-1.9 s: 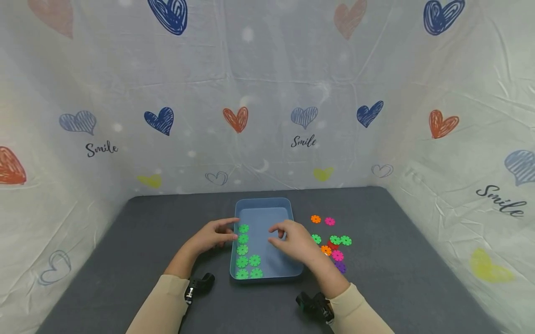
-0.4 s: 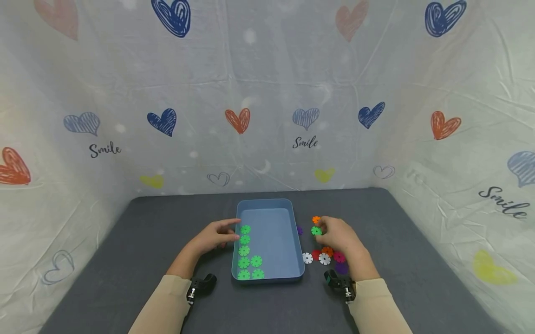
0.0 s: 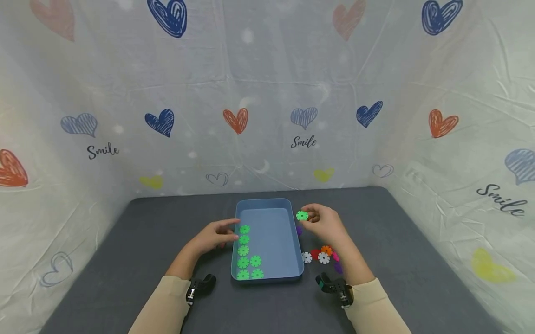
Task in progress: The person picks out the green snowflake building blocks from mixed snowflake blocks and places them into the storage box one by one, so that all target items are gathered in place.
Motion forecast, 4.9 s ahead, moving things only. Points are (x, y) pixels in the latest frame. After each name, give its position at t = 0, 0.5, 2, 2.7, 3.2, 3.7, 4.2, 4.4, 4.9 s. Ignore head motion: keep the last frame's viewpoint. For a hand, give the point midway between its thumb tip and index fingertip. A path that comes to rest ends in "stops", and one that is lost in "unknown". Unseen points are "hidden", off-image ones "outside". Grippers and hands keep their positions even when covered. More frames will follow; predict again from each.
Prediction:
green snowflake block: (302, 216) (272, 219) (255, 249) stops
green snowflake block: (336, 240) (336, 240) (336, 240) (336, 240) (336, 240) (335, 239) (328, 236) (325, 234) (313, 215)
right hand: (299, 218) (271, 218) (255, 246) (292, 222) (328, 234) (333, 242) (329, 237) (326, 235) (310, 213)

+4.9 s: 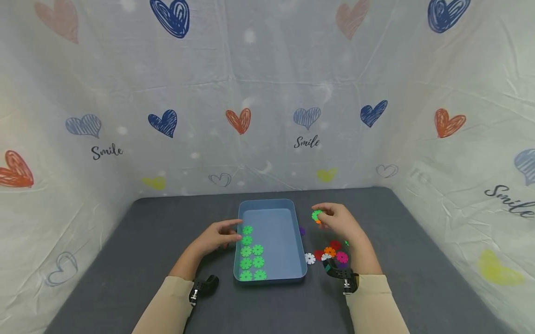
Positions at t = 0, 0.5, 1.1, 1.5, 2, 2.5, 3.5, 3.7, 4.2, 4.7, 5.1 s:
green snowflake block: (317, 216) (277, 213) (260, 230) (259, 236) stops
green snowflake block: (348, 243) (348, 243) (348, 243) (348, 243) (348, 243) (348, 243) (348, 243) (349, 241) (348, 236) (337, 223) (296, 208)
right hand: (314, 213) (275, 213) (261, 229) (259, 235) (260, 238) (268, 231) (340, 228) (346, 239) (347, 239) (338, 223) (294, 206)

